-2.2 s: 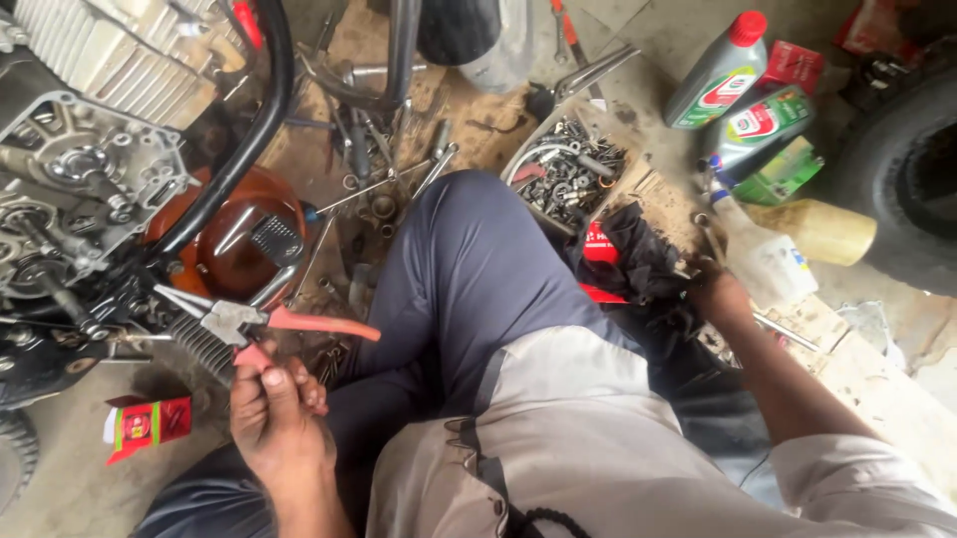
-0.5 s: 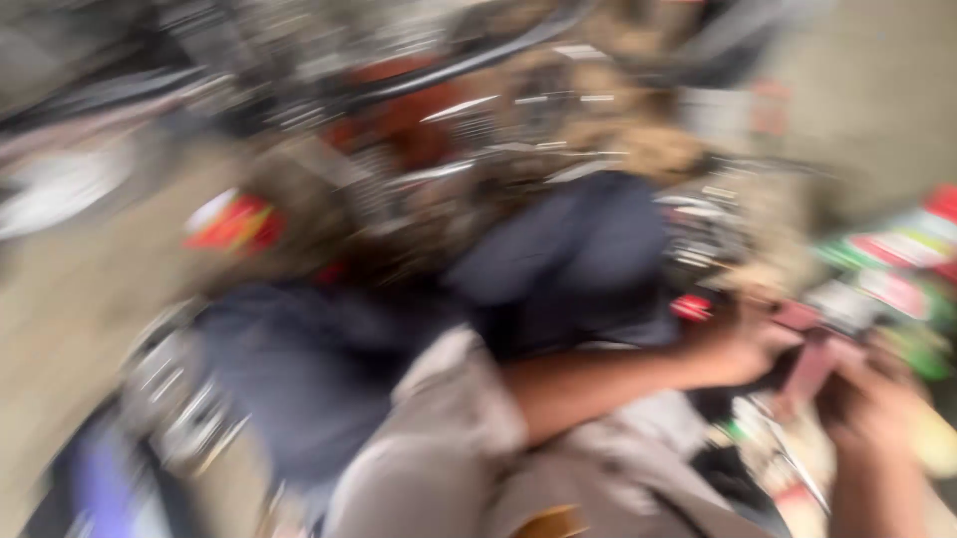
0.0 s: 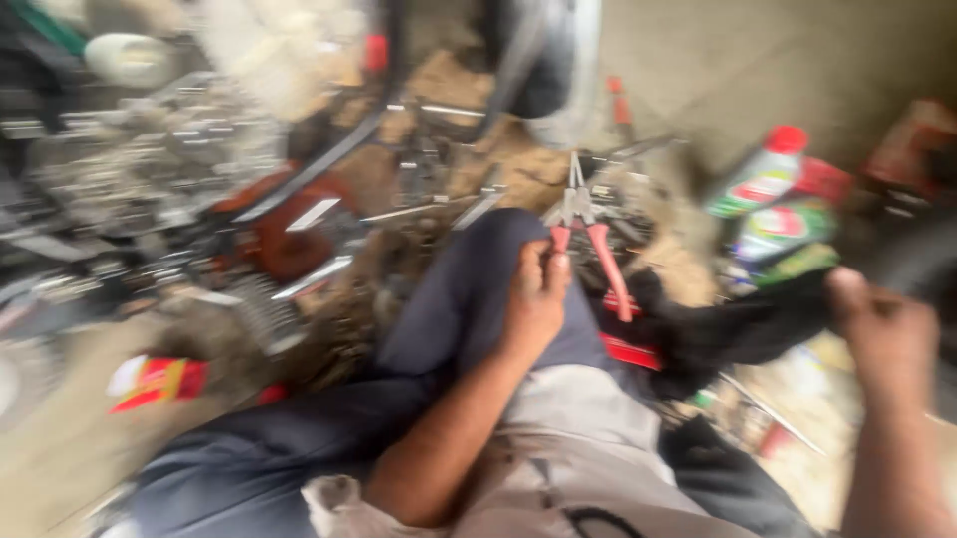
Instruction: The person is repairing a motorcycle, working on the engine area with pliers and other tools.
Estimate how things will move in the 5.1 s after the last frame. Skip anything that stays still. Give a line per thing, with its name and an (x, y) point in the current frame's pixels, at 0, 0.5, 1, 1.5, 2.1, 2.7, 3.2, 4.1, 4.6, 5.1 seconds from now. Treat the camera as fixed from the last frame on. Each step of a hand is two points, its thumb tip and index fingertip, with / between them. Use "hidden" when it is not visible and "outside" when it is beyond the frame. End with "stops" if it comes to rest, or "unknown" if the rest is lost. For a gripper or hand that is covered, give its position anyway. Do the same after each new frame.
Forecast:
red-handled pliers: (585, 236) (493, 265) (249, 293) (241, 261) (239, 260) (202, 279) (204, 264) (217, 256) (362, 269) (430, 276)
black cloth rag: (740, 329) (663, 331) hidden hidden hidden hidden hidden hidden hidden hidden
left hand: (563, 257)/(559, 249) (475, 304)/(473, 295) (245, 356)/(238, 336) (163, 221)/(139, 211) (146, 218)/(100, 191) (195, 272)/(199, 257) (202, 283)/(213, 248) (221, 267)/(210, 240) (218, 447)/(256, 410) unknown
right hand: (842, 283)/(852, 309) (630, 276)/(608, 246) (301, 357)/(241, 318) (279, 298)/(239, 275) (290, 288)/(230, 280) (243, 283)/(196, 307) (231, 262)/(207, 281) (237, 307)/(219, 233) (393, 319)/(376, 264) (474, 327)/(442, 273)

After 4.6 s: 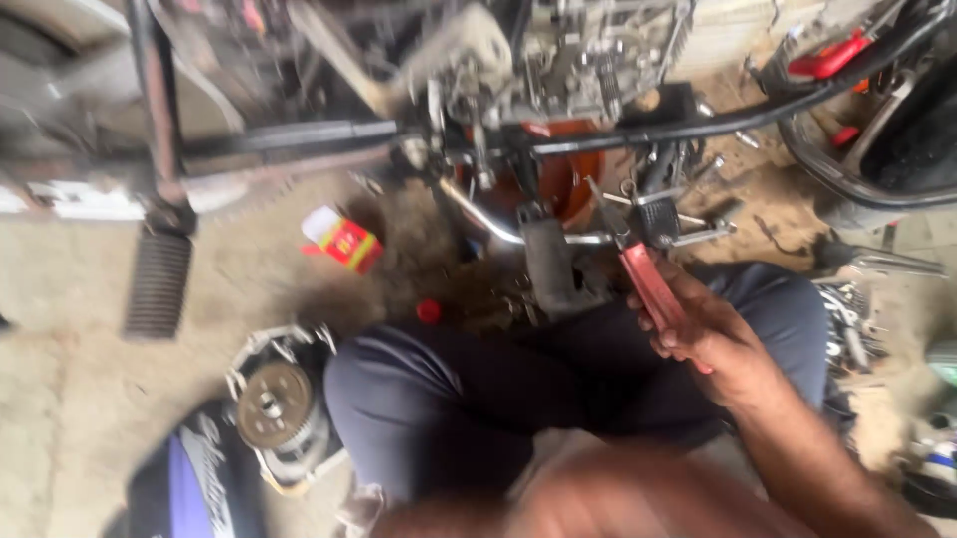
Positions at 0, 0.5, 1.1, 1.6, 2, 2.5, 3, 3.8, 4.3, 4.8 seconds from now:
red-handled pliers: (640, 269) (728, 319) (781, 328) (759, 319) (661, 306) (567, 208) (535, 178) (529, 177) stops
right hand: (671, 345)/(642, 268) (780, 408)/(722, 316) (837, 424)/(766, 325) (813, 404)/(736, 301) (733, 384)/(660, 298) (579, 274)/(570, 210) (535, 235)/(559, 169) (529, 234)/(553, 172) (522, 232)/(555, 174) (504, 236)/(552, 172)

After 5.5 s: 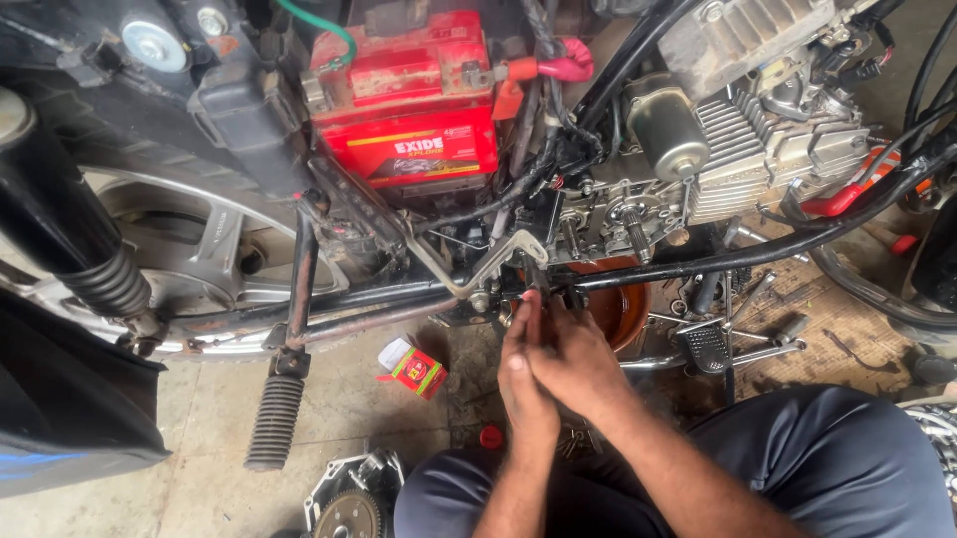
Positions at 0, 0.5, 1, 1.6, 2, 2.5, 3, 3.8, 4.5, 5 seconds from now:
red-handled pliers: (538, 299) (533, 303) (539, 299) (530, 307) (531, 312) (532, 310) (540, 328) (510, 385) stops
left hand: (519, 354)/(530, 304) (518, 364)/(531, 312) (526, 354)/(534, 306) (503, 380)/(520, 318) (513, 386)/(513, 324) (524, 362)/(541, 323) (520, 361)/(528, 320) (480, 443)/(518, 426) (495, 452)/(529, 444) (500, 452)/(532, 445)
right hand: (531, 338)/(548, 312) (521, 341)/(550, 302) (527, 341)/(542, 293) (513, 360)/(560, 294) (512, 363)/(561, 293) (528, 346)/(563, 292) (674, 300)/(707, 284) (641, 328)/(659, 335) stops

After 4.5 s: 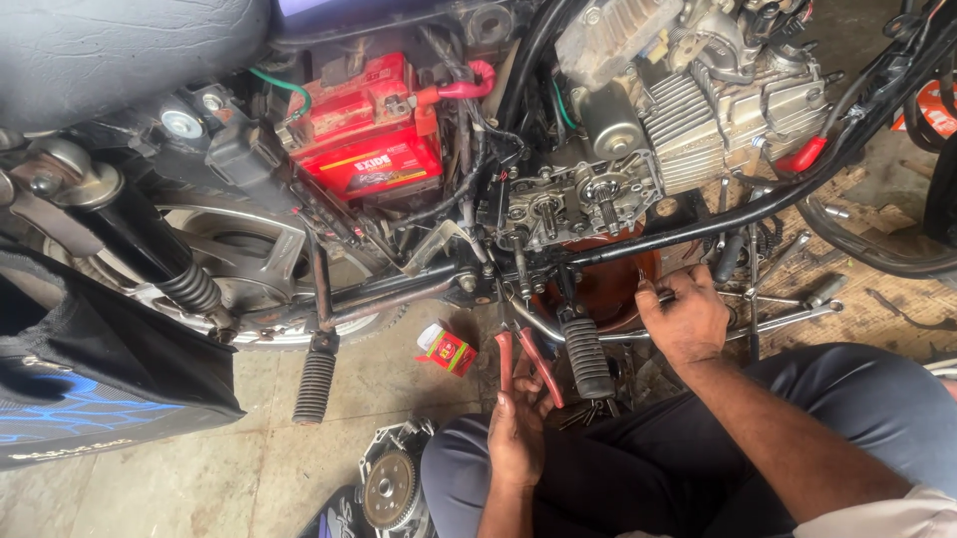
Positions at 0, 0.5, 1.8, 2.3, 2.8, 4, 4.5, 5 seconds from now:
left hand: (497, 393)/(532, 389) (501, 393)/(535, 390) (507, 395)/(538, 382) (510, 393)/(539, 367) (509, 394)/(541, 386) stops

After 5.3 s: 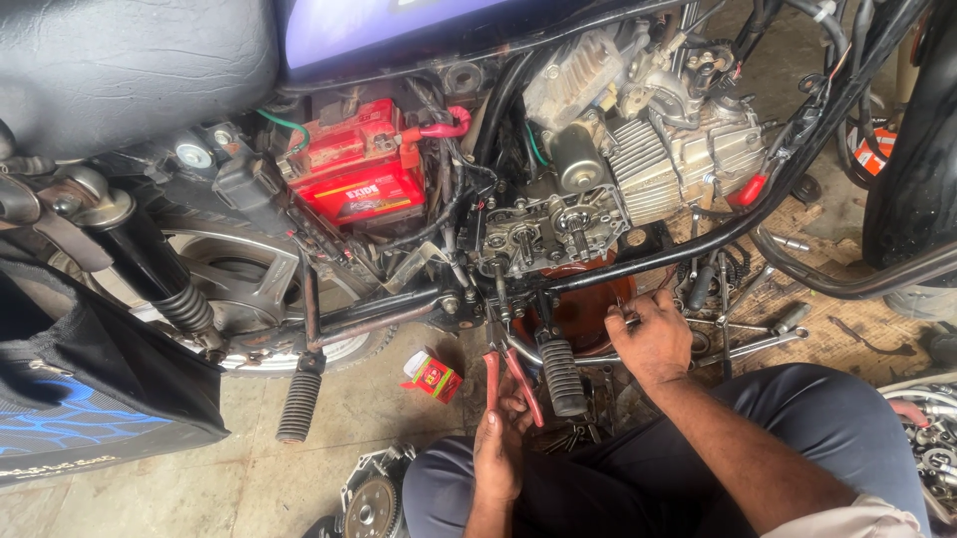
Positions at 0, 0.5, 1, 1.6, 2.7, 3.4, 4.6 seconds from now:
red-handled pliers: (502, 359) (503, 362) (503, 362) (504, 372) (533, 297) stops
left hand: (492, 412)/(519, 389) (491, 415)/(521, 410) (493, 417)/(494, 365) (493, 425)/(505, 378) (549, 347)/(521, 296) (549, 330)/(519, 291) (550, 325)/(521, 293)
right hand: (611, 313)/(627, 319) (611, 315)/(627, 319) (610, 314)/(625, 316) (610, 315)/(627, 315) (530, 343)/(559, 280) (528, 339)/(551, 282) (543, 328)/(563, 283)

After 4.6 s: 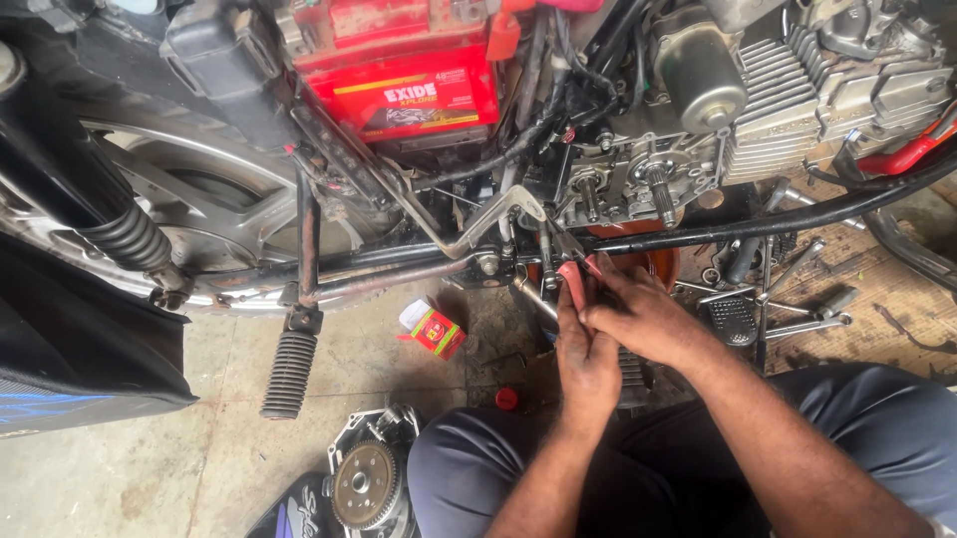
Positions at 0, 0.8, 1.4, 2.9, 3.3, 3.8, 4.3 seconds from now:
left hand: (607, 318)/(568, 270) (600, 317)/(560, 272) (622, 340)/(574, 268) (593, 354)/(573, 267) (579, 350)/(554, 263) (575, 354)/(554, 268) (568, 358)/(549, 272)
right hand: (587, 314)/(609, 258) (589, 312)/(603, 259) (580, 320)/(612, 256) (560, 306)/(598, 253) (580, 315)/(601, 271) (675, 288)/(686, 279) (672, 294)/(685, 289)

